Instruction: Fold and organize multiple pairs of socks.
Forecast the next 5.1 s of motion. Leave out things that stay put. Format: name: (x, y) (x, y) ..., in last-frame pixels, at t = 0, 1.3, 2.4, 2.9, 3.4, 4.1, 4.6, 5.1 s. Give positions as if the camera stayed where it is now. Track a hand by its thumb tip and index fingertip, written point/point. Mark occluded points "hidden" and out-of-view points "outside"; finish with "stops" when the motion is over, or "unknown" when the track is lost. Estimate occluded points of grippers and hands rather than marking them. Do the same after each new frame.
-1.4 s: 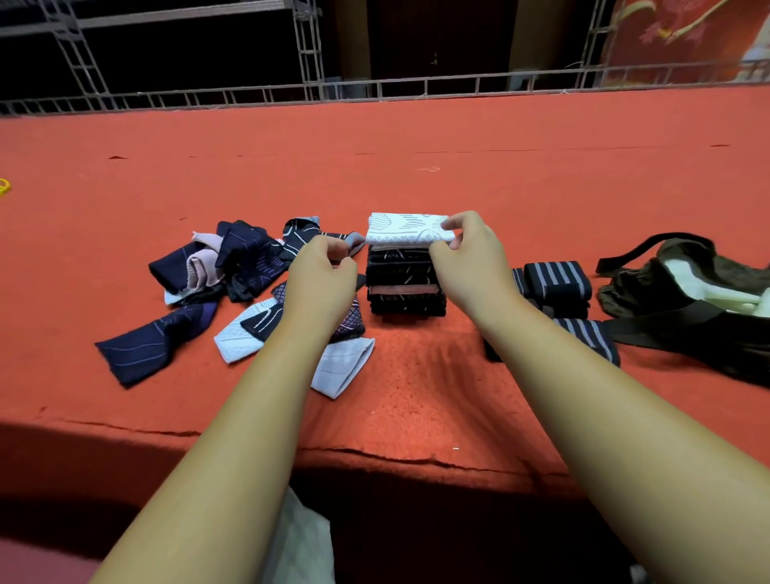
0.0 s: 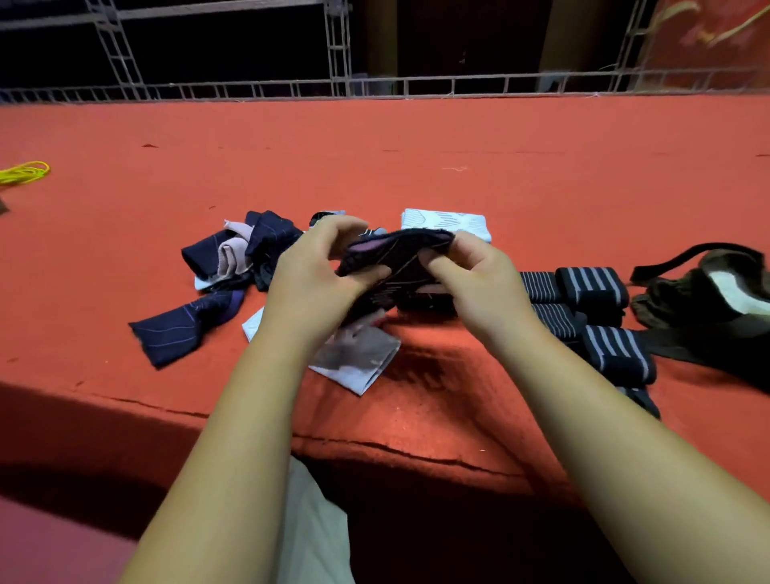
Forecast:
black and purple patterned sock: (387, 271) (473, 326) (510, 343) (439, 294) (327, 304) (295, 308) stops
pink-topped stack of folded socks: (427, 303) (427, 303) (427, 303) hidden hidden (438, 282) stops
left hand: (379, 273)/(370, 235) (450, 298)/(453, 297) (442, 302)/(445, 313) (417, 270)/(418, 260) (308, 272)/(309, 267) (419, 285)/(412, 262) (422, 290)/(423, 281) (418, 309)/(423, 281)
right hand: (427, 257)/(420, 253) (515, 302)/(510, 311) (542, 308)/(528, 291) (478, 258)/(465, 251) (401, 280)/(394, 262) (459, 288)/(463, 262) (460, 288)/(455, 275) (459, 313)/(456, 275)

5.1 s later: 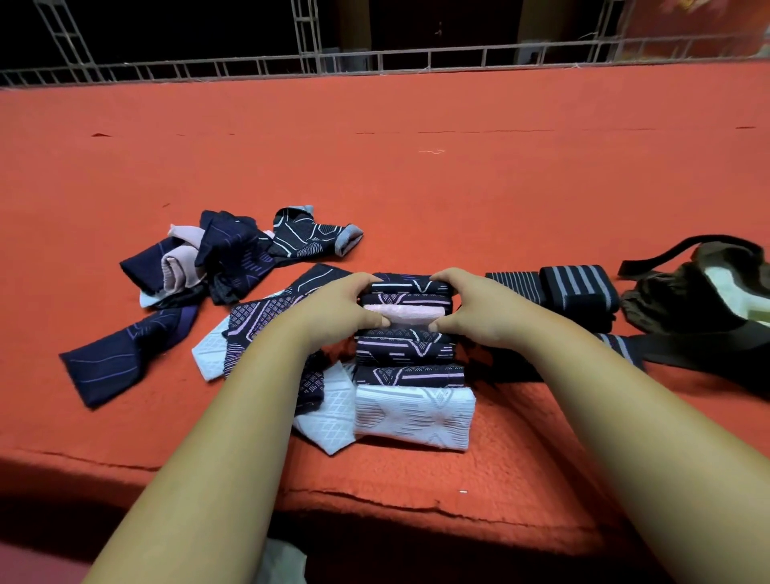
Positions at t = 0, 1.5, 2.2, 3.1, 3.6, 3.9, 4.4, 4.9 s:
pink-topped stack of folded socks: (408, 301) (415, 267) (410, 244) stops
gray-topped stack of folded socks: (413, 385) (413, 385) (413, 385) (413, 385) (415, 390) (413, 386) (410, 288) (407, 274)
left hand: (388, 324)/(393, 292) (397, 237)/(384, 243) (395, 220)/(382, 235) (416, 288)/(398, 302) (394, 431)/(399, 333) (386, 406)/(392, 344) (393, 279)/(381, 282) (388, 258)/(373, 281)
right hand: (433, 327)/(430, 282) (444, 254)/(444, 264) (429, 229)/(432, 239) (417, 260)/(425, 275) (415, 384)/(420, 336) (440, 418)/(434, 332) (435, 282)/(433, 290) (437, 263)/(440, 272)

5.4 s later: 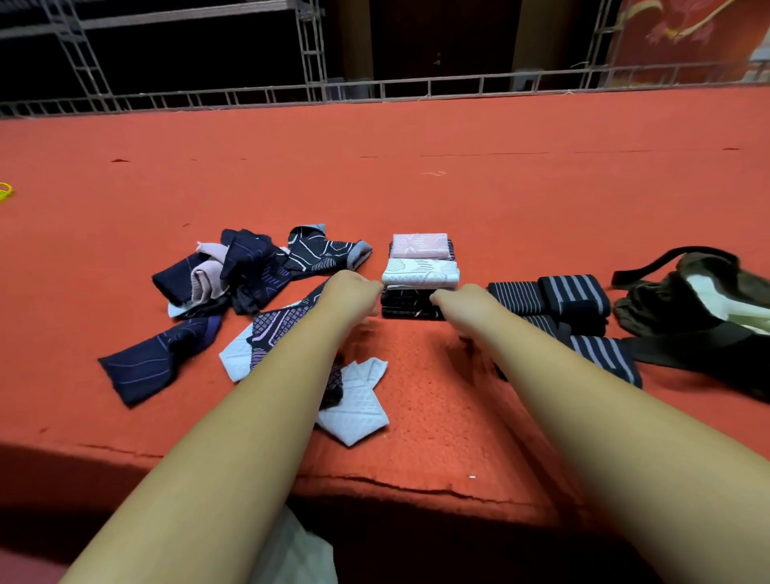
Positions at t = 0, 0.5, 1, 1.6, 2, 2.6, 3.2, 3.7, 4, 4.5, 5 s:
light gray patterned sock: (356, 403) (353, 402) (349, 393) (421, 342) (461, 349) (459, 342) (467, 354) (460, 350) (454, 346) (459, 348) (440, 336)
left hand: (375, 293)/(375, 300) (354, 365)/(349, 350) (308, 377)/(324, 368) (409, 297)/(416, 285) (440, 309)/(446, 307) (426, 308)/(439, 297) (442, 316)/(444, 296) (445, 326)/(444, 309) (437, 329)/(444, 315) (414, 316)/(446, 338) (424, 339)/(418, 326)
right hand: (437, 296)/(441, 309) (375, 396)/(386, 401) (377, 384)/(377, 385) (467, 256)/(463, 272) (490, 314)/(482, 317) (496, 315)/(482, 303) (482, 328)/(490, 313) (480, 325)/(477, 332) (479, 325)/(470, 323) (502, 325)/(469, 322) (463, 338)/(467, 331)

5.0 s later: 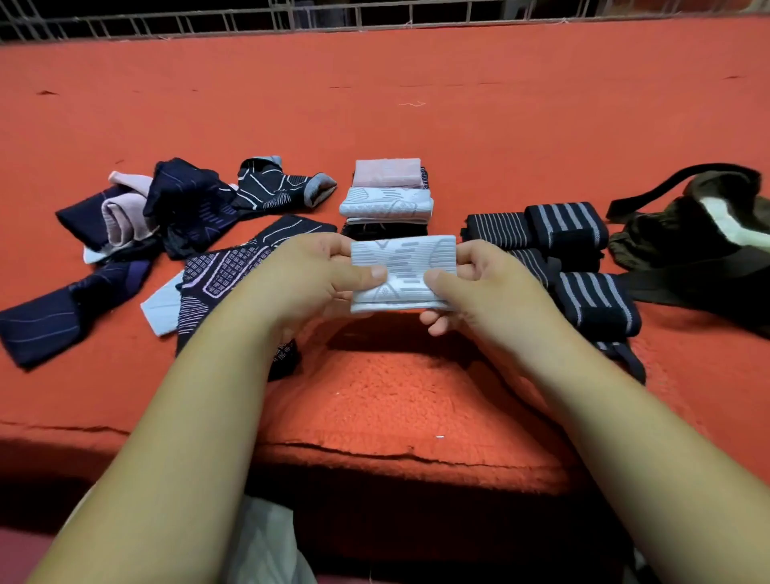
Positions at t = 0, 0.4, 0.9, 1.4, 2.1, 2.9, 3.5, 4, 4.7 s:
black and purple patterned sock: (217, 294) (217, 294) (217, 294) (217, 294) (245, 338) (401, 295) (431, 291) (429, 309) (421, 308)
light gray patterned sock: (403, 273) (357, 266) (364, 280) (357, 293) (315, 314) stops
left hand: (383, 278)/(378, 263) (347, 263)/(341, 263) (350, 282)/(356, 286) (325, 294)/(330, 271) (280, 319)/(295, 328) (343, 251)/(355, 237) (376, 248)/(384, 229) (355, 254)/(388, 242) (394, 272)/(393, 267)
right hand: (432, 276)/(438, 268) (408, 273)/(402, 260) (408, 292)/(401, 279) (402, 303)/(405, 285) (318, 351)/(306, 299) (463, 206)/(454, 232) (493, 263)/(479, 253) (503, 267)/(469, 257) (451, 292)/(450, 275)

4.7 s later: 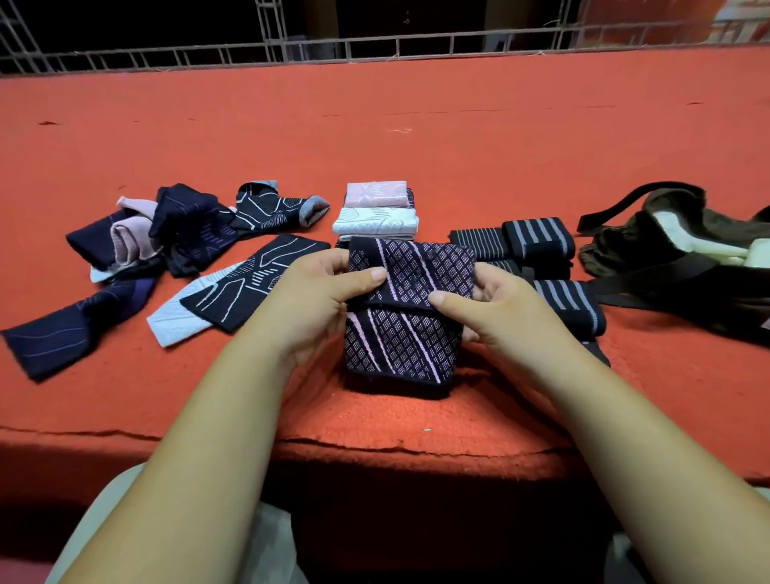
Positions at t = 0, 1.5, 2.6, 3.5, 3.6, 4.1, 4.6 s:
black and purple patterned sock: (407, 311) (395, 302) (358, 280) (336, 290) stops
black sock with white lines: (253, 284) (253, 284) (253, 284) (230, 275) (225, 275) (185, 281) (342, 329)
left hand: (382, 280)/(381, 277) (381, 300)/(372, 284) (345, 284)/(343, 271) (211, 310)/(243, 274) (221, 299)/(244, 259) (222, 275)/(212, 240) (335, 275)/(343, 267)
right hand: (433, 296)/(433, 283) (429, 301)/(425, 295) (385, 283)/(390, 275) (341, 293)/(337, 297) (321, 297)/(316, 288) (301, 268)/(295, 266) (407, 259)/(400, 259)

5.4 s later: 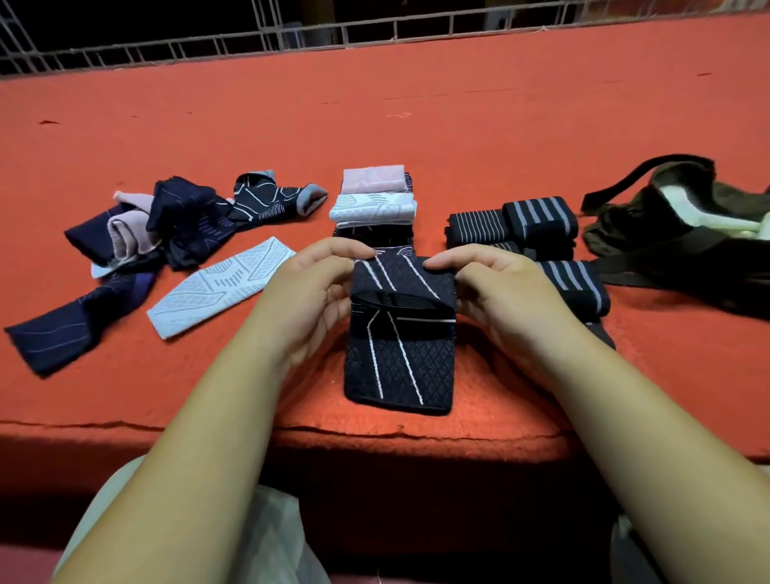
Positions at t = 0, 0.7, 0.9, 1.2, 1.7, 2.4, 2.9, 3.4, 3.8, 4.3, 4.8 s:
black sock with white lines: (402, 323) (395, 311) (400, 311) (400, 292) (405, 298) (365, 239) (362, 250) stops
light gray patterned sock: (221, 285) (221, 285) (221, 285) (221, 285) (221, 285) (221, 285) (221, 285) (221, 285) (224, 283) (255, 260) (297, 279)
left hand: (356, 273)/(373, 257) (374, 273)/(378, 261) (376, 282)/(384, 272) (372, 289)/(381, 262) (371, 276)/(394, 279) (344, 240)/(321, 241) (339, 260)/(344, 247) (293, 270)/(314, 264) (280, 300)/(270, 291) (241, 265)/(256, 252) (268, 247)/(270, 217)
right hand: (457, 283)/(427, 271) (420, 292)/(418, 290) (424, 289)/(428, 302) (430, 278)/(417, 258) (427, 289)/(423, 266) (416, 254)/(414, 247) (405, 275)/(394, 251) (393, 277)/(390, 244) (375, 293)/(372, 274) (363, 299)/(348, 297) (356, 270)/(346, 268)

